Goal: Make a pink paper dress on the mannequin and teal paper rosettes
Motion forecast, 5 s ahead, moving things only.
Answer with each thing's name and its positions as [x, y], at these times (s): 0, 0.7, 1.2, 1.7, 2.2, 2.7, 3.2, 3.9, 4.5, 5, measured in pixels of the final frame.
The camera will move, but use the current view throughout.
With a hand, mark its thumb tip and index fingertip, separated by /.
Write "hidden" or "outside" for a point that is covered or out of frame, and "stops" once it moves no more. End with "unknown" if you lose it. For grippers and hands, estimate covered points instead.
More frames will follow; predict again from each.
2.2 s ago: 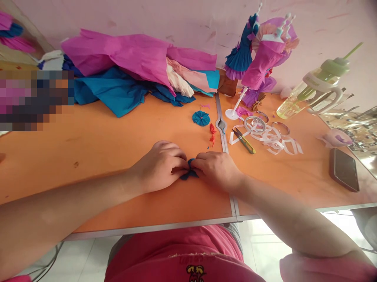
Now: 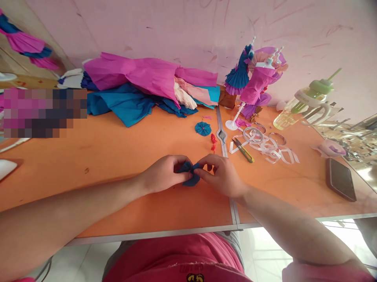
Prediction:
teal paper rosette: [190, 173] [192, 169] [191, 163] [192, 168] [189, 163] [189, 168] [188, 163] [192, 171] [185, 161] [178, 149]
left hand: [193, 175]/[192, 172] [193, 168]/[193, 166] [192, 162]/[192, 161] [193, 166]/[195, 161] [191, 161]/[190, 156] [192, 165]/[193, 154] [191, 162]/[191, 152] [195, 172]/[196, 163] [189, 162]/[190, 157] [181, 152]/[182, 149]
right hand: [198, 171]/[198, 168] [204, 166]/[197, 155] [197, 164]/[199, 166] [198, 167]/[199, 167] [197, 170]/[197, 166] [198, 169]/[196, 158] [208, 155]/[207, 150] [200, 168]/[200, 166] [225, 150]/[229, 145] [232, 140]/[231, 131]

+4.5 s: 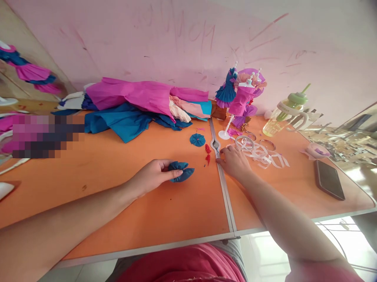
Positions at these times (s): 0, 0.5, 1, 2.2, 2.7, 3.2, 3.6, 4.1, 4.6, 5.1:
teal paper rosette: [181, 172] [174, 160] [186, 171] [183, 178] [191, 176] [192, 175] [188, 174] [185, 171] [182, 164] [178, 167]
yellow thread snips: [237, 158] [237, 158] [237, 158] [237, 158] [237, 158] [237, 158] [237, 158] [234, 150] [234, 151] [218, 160]
left hand: [184, 172]/[186, 167] [177, 163]/[178, 160] [189, 174]/[187, 173] [189, 177]/[182, 180] [190, 179]/[194, 172] [186, 179]/[189, 179] [184, 176]/[182, 181] [185, 173]/[180, 182] [182, 167]/[180, 178] [179, 166]/[181, 178]
right hand: [219, 158]/[222, 154] [223, 149]/[222, 141] [188, 181]/[191, 174] [193, 178]/[194, 175] [200, 174]/[201, 174] [201, 172]/[199, 174] [204, 167]/[203, 162] [236, 153]/[240, 150] [238, 157]/[243, 158] [222, 152]/[222, 153]

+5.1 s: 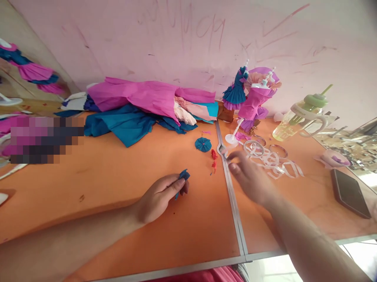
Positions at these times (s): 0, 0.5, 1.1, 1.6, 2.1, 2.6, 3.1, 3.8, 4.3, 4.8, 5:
teal paper rosette: [183, 179] [188, 184] [189, 184] [192, 188] [192, 193] [192, 193] [191, 193] [194, 194] [198, 185] [196, 186] [195, 187]
yellow thread snips: [227, 169] [198, 188] [200, 188] [201, 192] [201, 194] [200, 194] [214, 170] [248, 160] stops
left hand: [184, 178]/[186, 191] [191, 185]/[191, 198] [191, 185]/[193, 195] [193, 190]/[193, 201] [193, 195]/[192, 208] [194, 195]/[193, 207] [197, 195]/[191, 209] [197, 202]/[195, 197] [192, 181]/[191, 173] [188, 188]/[187, 189] [190, 188]/[190, 184]
right hand: [233, 163]/[232, 163] [201, 190]/[203, 199] [200, 192]/[203, 197] [200, 194]/[201, 198] [197, 198]/[201, 201] [197, 198]/[201, 202] [216, 174]/[223, 174] [201, 191]/[203, 191] [201, 185]/[202, 168] [201, 186]/[200, 182] [202, 188]/[200, 187]

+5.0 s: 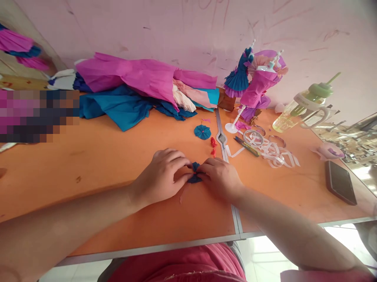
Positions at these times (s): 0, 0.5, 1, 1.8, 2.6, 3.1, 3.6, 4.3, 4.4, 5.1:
teal paper rosette: [194, 172] [195, 174] [193, 173] [190, 161] [187, 158] [190, 160] [192, 162] [196, 179] stops
left hand: [189, 173]/[189, 170] [191, 175]/[192, 175] [189, 172]/[187, 173] [191, 162]/[191, 162] [188, 157]/[187, 160] [192, 159]/[187, 165] [193, 162]/[188, 165] unknown
right hand: [201, 174]/[199, 173] [200, 175]/[198, 175] [199, 177]/[200, 170] [197, 170]/[199, 169] [199, 163]/[193, 168] [197, 169]/[198, 160] [199, 168]/[200, 174] [204, 174]/[198, 165] [206, 171]/[201, 168] [201, 178]/[200, 177]

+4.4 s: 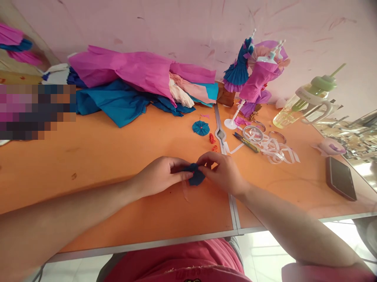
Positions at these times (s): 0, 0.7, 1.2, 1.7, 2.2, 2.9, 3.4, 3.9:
teal paper rosette: [195, 174] [195, 174] [195, 175] [195, 176] [200, 173] [192, 163] [190, 161] [193, 172]
left hand: [194, 173]/[194, 168] [194, 177]/[190, 173] [192, 177]/[189, 174] [187, 175]/[190, 174] [191, 179]/[198, 160] [192, 165]/[191, 163] [191, 163]/[187, 159] [193, 172]/[192, 170]
right hand: [203, 168]/[199, 164] [199, 174]/[199, 173] [198, 172]/[198, 173] [200, 173]/[198, 171] [199, 172]/[197, 174] [195, 166]/[196, 171] [194, 168]/[194, 173] [198, 168]/[197, 166]

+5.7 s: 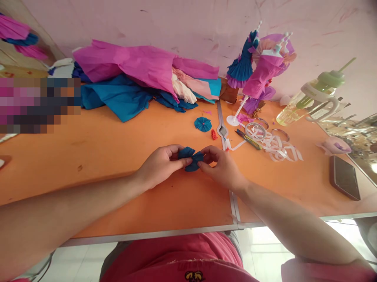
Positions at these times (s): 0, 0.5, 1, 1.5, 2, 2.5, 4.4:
teal paper rosette: [191, 159] [192, 164] [192, 168] [199, 168] [196, 167] [193, 167] [194, 158]
right hand: [201, 163]/[200, 159] [202, 165]/[197, 150] [200, 165]/[198, 152] [206, 161]/[205, 154] [201, 172]/[199, 173] [200, 167]/[196, 167] [198, 160]/[201, 156]

